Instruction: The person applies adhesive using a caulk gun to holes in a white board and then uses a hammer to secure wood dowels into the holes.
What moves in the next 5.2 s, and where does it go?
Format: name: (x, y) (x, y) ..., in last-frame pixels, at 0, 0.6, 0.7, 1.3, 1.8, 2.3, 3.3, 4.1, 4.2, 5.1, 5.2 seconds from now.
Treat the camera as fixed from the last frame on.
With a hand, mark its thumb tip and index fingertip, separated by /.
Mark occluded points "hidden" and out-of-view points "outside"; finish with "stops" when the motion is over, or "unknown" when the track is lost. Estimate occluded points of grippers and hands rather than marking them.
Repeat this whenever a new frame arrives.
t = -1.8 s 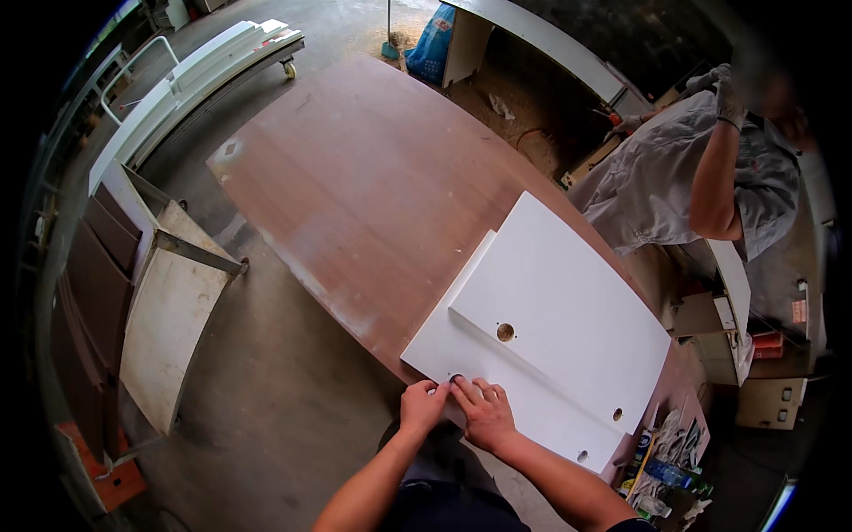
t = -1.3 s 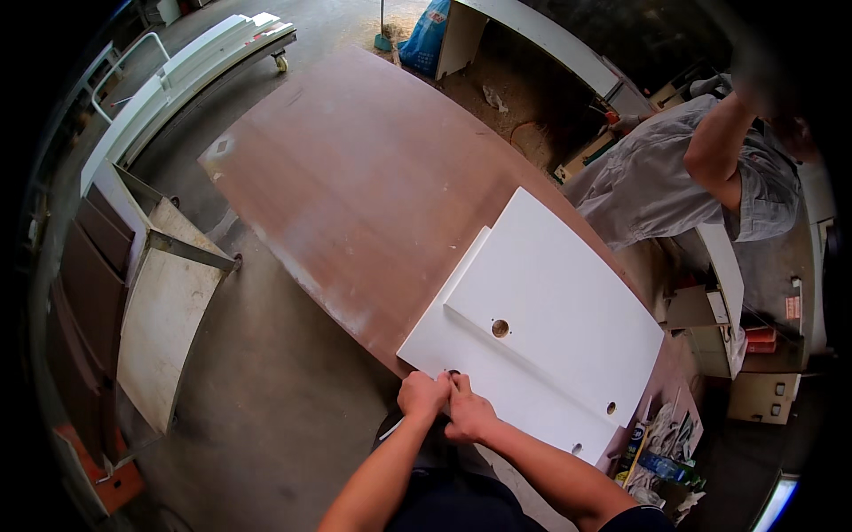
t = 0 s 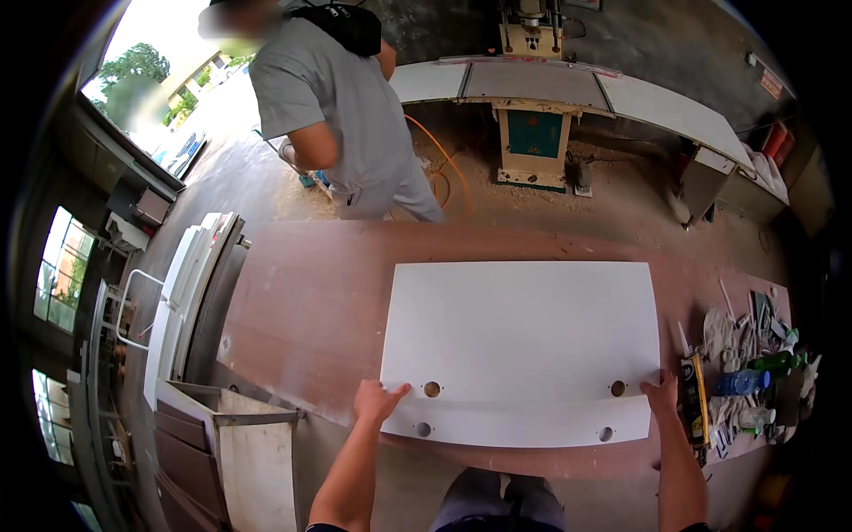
white board with two round holes: (523, 332) (507, 369) (516, 373) stops
wooden-handled hammer: hidden (674, 425) (674, 425) (663, 413) (627, 453) (613, 470) (607, 465) (612, 459) (606, 464) (598, 458) (597, 468)
white strip of dowel plugs: hidden hidden hidden hidden hidden (590, 444) hidden (574, 438) (575, 442) (545, 454) (523, 457)
left hand: (408, 390)/(381, 394) (381, 415)/(370, 409) (377, 415)/(366, 408) (491, 482)/(485, 461) (570, 465)/(571, 459) (584, 450)/(585, 447) (588, 446)/(588, 444) (569, 445)/(568, 443) (569, 448)/(569, 445) (543, 458)/(541, 453) (520, 464)/(519, 458)
right hand: (642, 387)/(658, 372) (622, 436)/(638, 425) (619, 442)/(636, 431) (665, 427)/(671, 419) (627, 486)/(628, 480) (619, 497)/(615, 493) (617, 494)/(617, 487) (621, 486)/(621, 481) (616, 491)/(616, 485) (610, 483)/(613, 476) (606, 493)/(607, 485)

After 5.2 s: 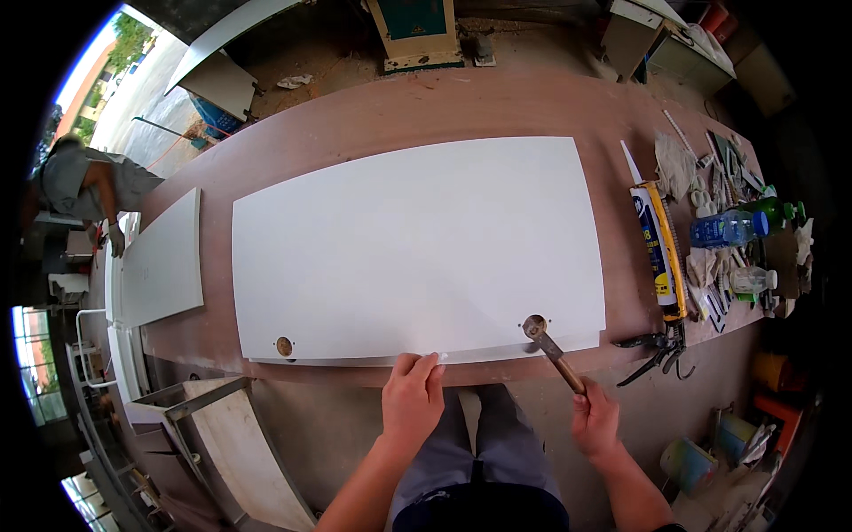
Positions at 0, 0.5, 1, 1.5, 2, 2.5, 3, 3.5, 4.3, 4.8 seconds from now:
wooden-handled hammer: (555, 356) (401, 363) (354, 363) (356, 360) (357, 377) (357, 368) (327, 357) (326, 371) (237, 296) (231, 302)
white strip of dowel plugs: (441, 358) (268, 395) (269, 382) (269, 382) (263, 387) (256, 389) (257, 382) (245, 409) (243, 308) (222, 302)
left hand: (438, 368)/(435, 359) (308, 353)/(306, 350) (314, 348)/(311, 346) (315, 348)/(311, 344) (306, 353)/(304, 348) (293, 350)/(290, 344) (297, 348)/(293, 342) (280, 373)/(277, 368) (248, 311)/(243, 300) (247, 334)/(226, 313)
right hand: (577, 391)/(576, 380) (430, 397)/(434, 389) (379, 396)/(383, 385) (382, 396)/(385, 385) (371, 404)/(372, 391) (381, 399)/(385, 390) (355, 386)/(358, 377) (345, 399)/(349, 391) (380, 413)/(386, 388) (662, 325)/(691, 306)

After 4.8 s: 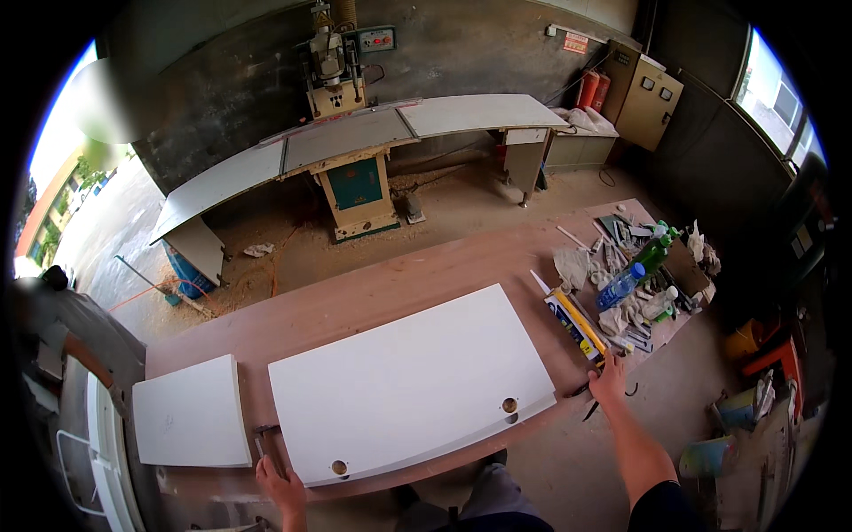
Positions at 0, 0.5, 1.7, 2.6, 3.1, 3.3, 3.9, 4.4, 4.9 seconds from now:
wooden-handled hammer: (270, 447) (271, 464) stops
yellow caulk gun with adhesive tube: (579, 327) (567, 328) (415, 478) (401, 482) (563, 451) (584, 443) (591, 422) (600, 403) (576, 355)
left hand: (287, 473)/(265, 457) (513, 421)/(515, 399) (417, 474)/(406, 462) (414, 474)/(399, 460) (568, 454)/(576, 439) (582, 450)/(594, 429) (585, 431)/(593, 408) (594, 414)/(609, 390) (565, 369)/(579, 360)
right hand: (595, 373)/(609, 350) (584, 363)/(589, 340) (541, 493)/(523, 475) (515, 501)/(513, 484) (632, 508)/(630, 503) (642, 501)/(642, 501) (655, 459)/(654, 456) (687, 442)/(674, 446) (657, 403)/(653, 399)

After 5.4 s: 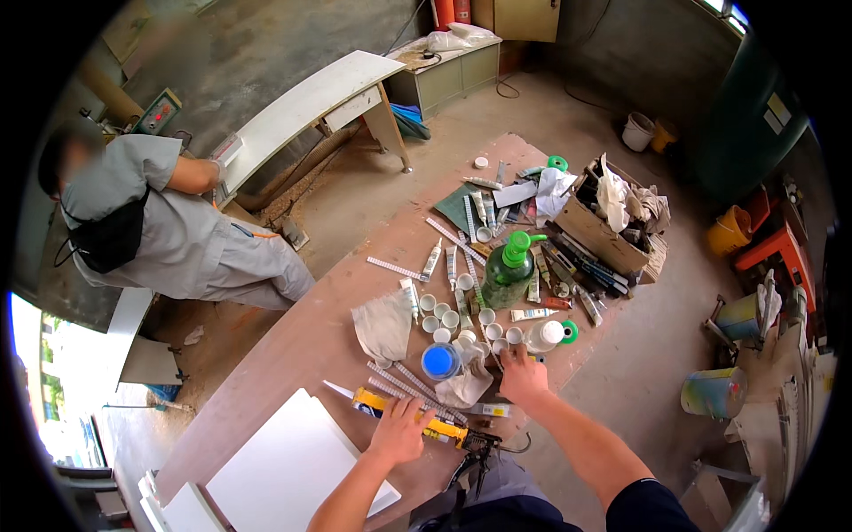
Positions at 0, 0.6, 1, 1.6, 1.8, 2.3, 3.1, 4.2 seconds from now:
left hand: (419, 435)/(430, 411) (467, 444)/(468, 436) (337, 530)/(335, 524) outside outside outside/(264, 515) outside/(265, 531) (277, 522)/(262, 521)
right hand: (506, 377)/(504, 351) (479, 464)/(467, 456) (383, 491)/(382, 486) (386, 479)/(392, 472) (389, 482)/(397, 473) (387, 485)/(398, 477) (412, 451)/(420, 427) (419, 436)/(420, 419)

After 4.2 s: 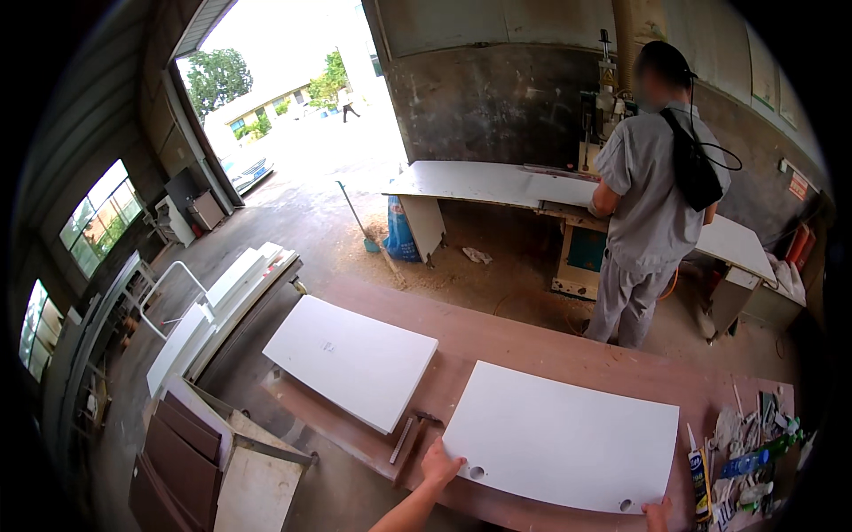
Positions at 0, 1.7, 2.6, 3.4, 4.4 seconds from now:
wooden-handled hammer: (414, 446) (588, 523) outside outside outside
white strip of dowel plugs: (401, 440) outside hidden outside outside
left hand: (464, 459)/(441, 440) outside outside outside outside
right hand: (645, 505)/(654, 495) (574, 530)/(574, 524) outside outside outside

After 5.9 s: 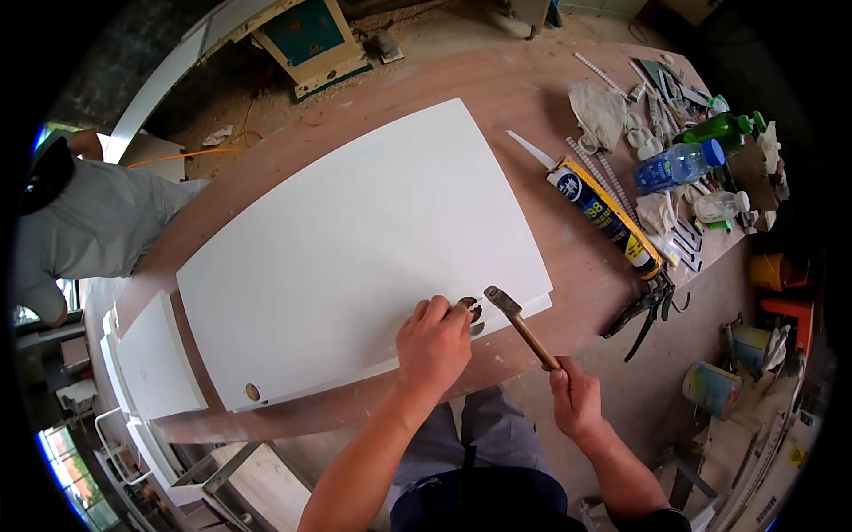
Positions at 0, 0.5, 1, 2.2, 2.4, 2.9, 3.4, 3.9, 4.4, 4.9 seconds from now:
wooden-handled hammer: (524, 330) (555, 337) (519, 330) (542, 331) (534, 332) (536, 375) (568, 352) (520, 330) stops
white strip of dowel plugs: (473, 307) (474, 306) (472, 305) (522, 388) (457, 403) (458, 359) (459, 314) (476, 300) (477, 301) (447, 320)
left hand: (465, 317)/(461, 319) (467, 315)/(465, 318) (466, 313)/(463, 314) (522, 392)/(525, 384) (526, 403)/(530, 387) (514, 423)/(501, 422) (449, 323)/(451, 318) (469, 310)/(469, 307) (470, 313)/(470, 309) (446, 322)/(441, 319)
right hand: (555, 369)/(550, 366) (569, 375)/(561, 369) (550, 368)/(548, 364) (530, 393)/(526, 385) (526, 394)/(523, 395) (527, 415)/(527, 421) (570, 396)/(565, 389) (551, 370)/(546, 364) (562, 365)/(558, 354) (562, 362)/(557, 352)

